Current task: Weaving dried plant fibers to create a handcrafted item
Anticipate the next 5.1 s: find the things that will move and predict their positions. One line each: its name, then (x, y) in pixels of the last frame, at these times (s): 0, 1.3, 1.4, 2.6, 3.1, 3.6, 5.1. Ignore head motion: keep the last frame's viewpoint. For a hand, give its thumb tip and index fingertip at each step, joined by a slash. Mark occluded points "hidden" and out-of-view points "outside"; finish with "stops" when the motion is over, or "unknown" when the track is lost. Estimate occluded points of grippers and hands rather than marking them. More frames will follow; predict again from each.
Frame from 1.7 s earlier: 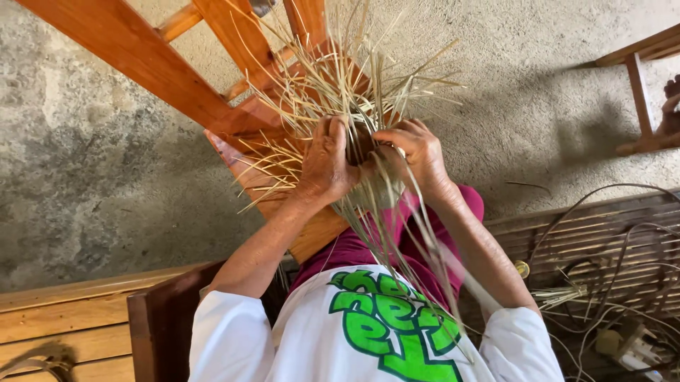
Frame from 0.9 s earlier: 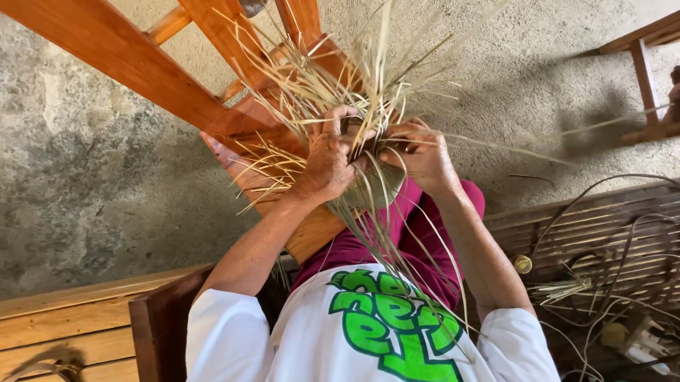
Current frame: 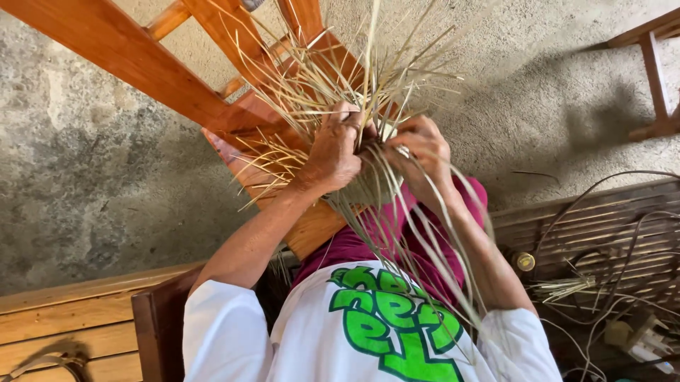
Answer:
partly woven straw basket with loose fiber ends: (369, 161) (365, 158) (365, 158) (366, 163) (355, 163) (359, 157) (355, 156)
left hand: (368, 149)/(365, 132) (291, 84)/(226, 46) (299, 98)/(243, 61) (379, 148)/(376, 148) (335, 170)/(325, 174) (336, 169)/(326, 170) (344, 171)/(338, 168)
right hand: (387, 150)/(389, 153) (398, 235)/(382, 231) (407, 211)/(401, 209) (382, 167)/(398, 136) (380, 169)/(374, 148) (392, 197)/(398, 150) (355, 181)/(350, 167)

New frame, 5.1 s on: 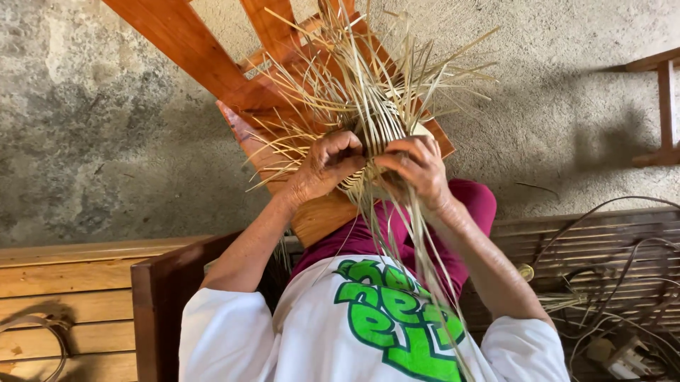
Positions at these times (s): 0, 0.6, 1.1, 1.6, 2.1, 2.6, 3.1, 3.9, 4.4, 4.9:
left hand: (367, 162)/(361, 159) (368, 165)/(359, 161) (369, 163)/(364, 154) (370, 158)/(360, 154) (377, 158)/(372, 150) (383, 158)/(367, 124) (380, 155)/(370, 132) (383, 146)/(370, 130) (389, 159)/(380, 109) (395, 153)/(372, 120)
right hand: (379, 175)/(375, 159) (357, 119)/(378, 118) (362, 139)/(381, 126) (377, 144)/(375, 144) (382, 137)/(382, 134) (377, 150)/(376, 125) (383, 142)/(382, 138) (399, 167)/(403, 162) (399, 146)/(401, 122) (395, 147)/(403, 129)

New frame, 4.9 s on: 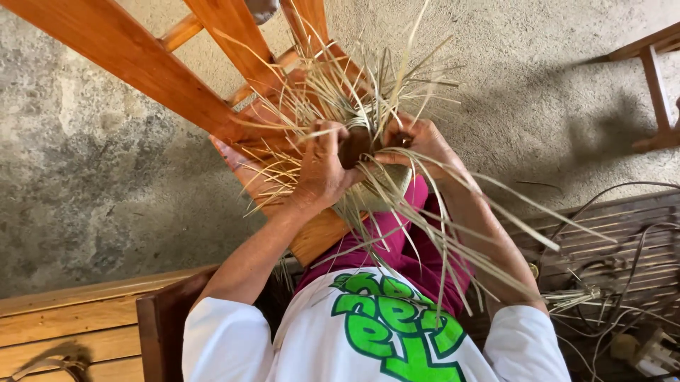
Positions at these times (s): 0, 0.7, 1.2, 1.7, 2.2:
left hand: (373, 166)/(346, 137) (370, 161)/(367, 144) (376, 158)/(376, 147) stops
right hand: (373, 160)/(380, 143) (383, 164)/(385, 160) (389, 162)/(392, 160) (393, 174)/(394, 164) (392, 173)/(391, 170)

